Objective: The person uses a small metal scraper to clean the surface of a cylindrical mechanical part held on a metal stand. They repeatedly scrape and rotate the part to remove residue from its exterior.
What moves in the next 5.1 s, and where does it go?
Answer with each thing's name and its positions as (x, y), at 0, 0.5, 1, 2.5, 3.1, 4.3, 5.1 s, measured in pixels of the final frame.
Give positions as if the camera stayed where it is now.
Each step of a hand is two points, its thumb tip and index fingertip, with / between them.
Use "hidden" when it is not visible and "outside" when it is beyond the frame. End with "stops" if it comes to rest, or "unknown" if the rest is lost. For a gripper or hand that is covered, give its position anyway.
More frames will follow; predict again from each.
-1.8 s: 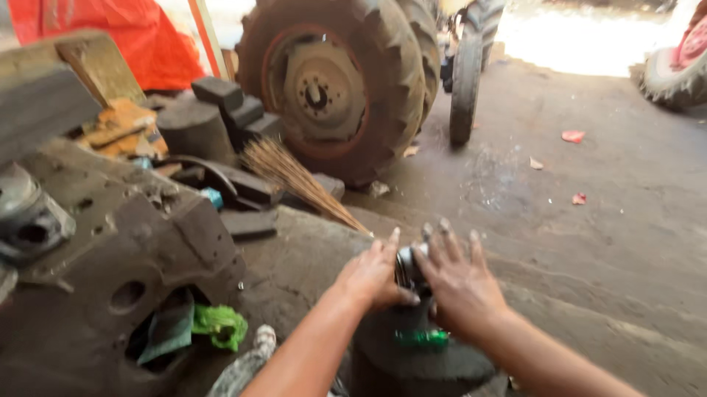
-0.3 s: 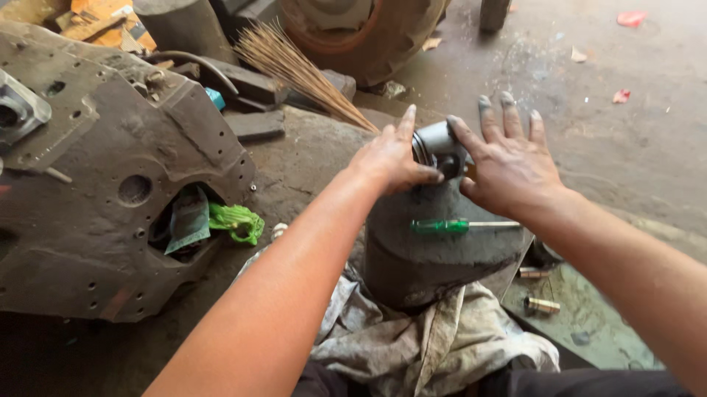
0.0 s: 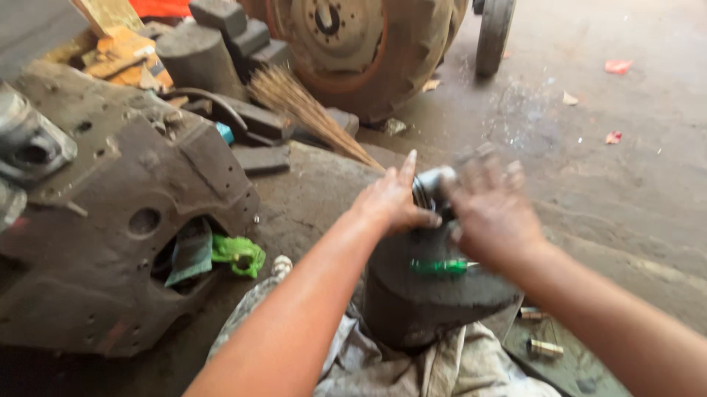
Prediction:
metal engine piston: (435, 193) (432, 195) (436, 200) (434, 217) (430, 211) stops
left hand: (435, 226)/(407, 148) (437, 228)/(408, 150) (435, 234)/(408, 153) (439, 235)/(417, 178) (430, 249)/(414, 182) (429, 243)/(414, 179) (429, 243)/(416, 175)
right hand: (457, 235)/(449, 170) (454, 237)/(440, 171) (446, 247)/(442, 178) (453, 251)/(448, 183) (450, 255)/(444, 180) (455, 250)/(445, 178) (456, 248)/(442, 180)

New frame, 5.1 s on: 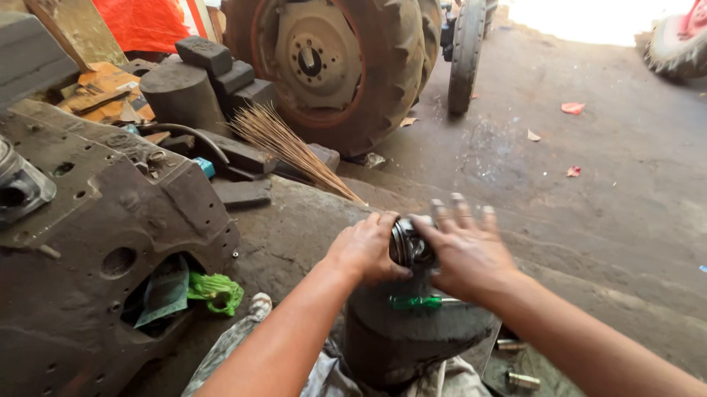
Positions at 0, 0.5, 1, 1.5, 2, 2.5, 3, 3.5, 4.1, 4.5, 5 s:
right hand: (433, 282)/(418, 216) (442, 266)/(430, 218) (433, 229)/(435, 229) (432, 218)/(437, 226) (431, 229)/(438, 235) (431, 223)/(439, 236) (430, 218)/(439, 229) (430, 227)/(441, 236) (430, 217)/(439, 222) (429, 219)/(432, 230) (429, 217)/(435, 215)

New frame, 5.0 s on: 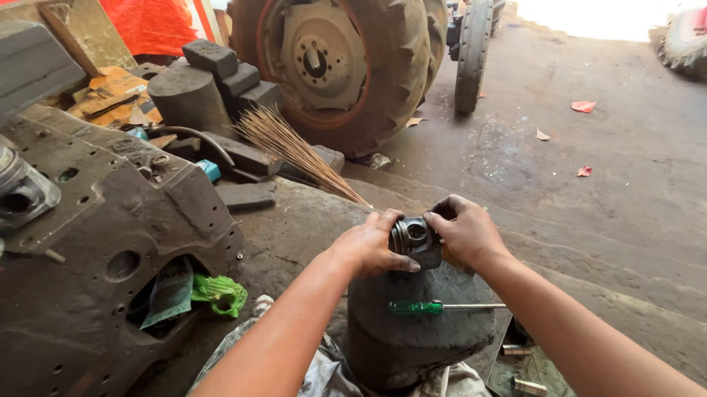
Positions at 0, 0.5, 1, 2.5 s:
left hand: (414, 274)/(399, 214) (415, 271)/(403, 214) (415, 271)/(406, 213) (428, 270)/(397, 214)
right hand: (432, 221)/(438, 218) (433, 220)/(441, 221) (430, 216)/(438, 218) (432, 241)/(445, 236)

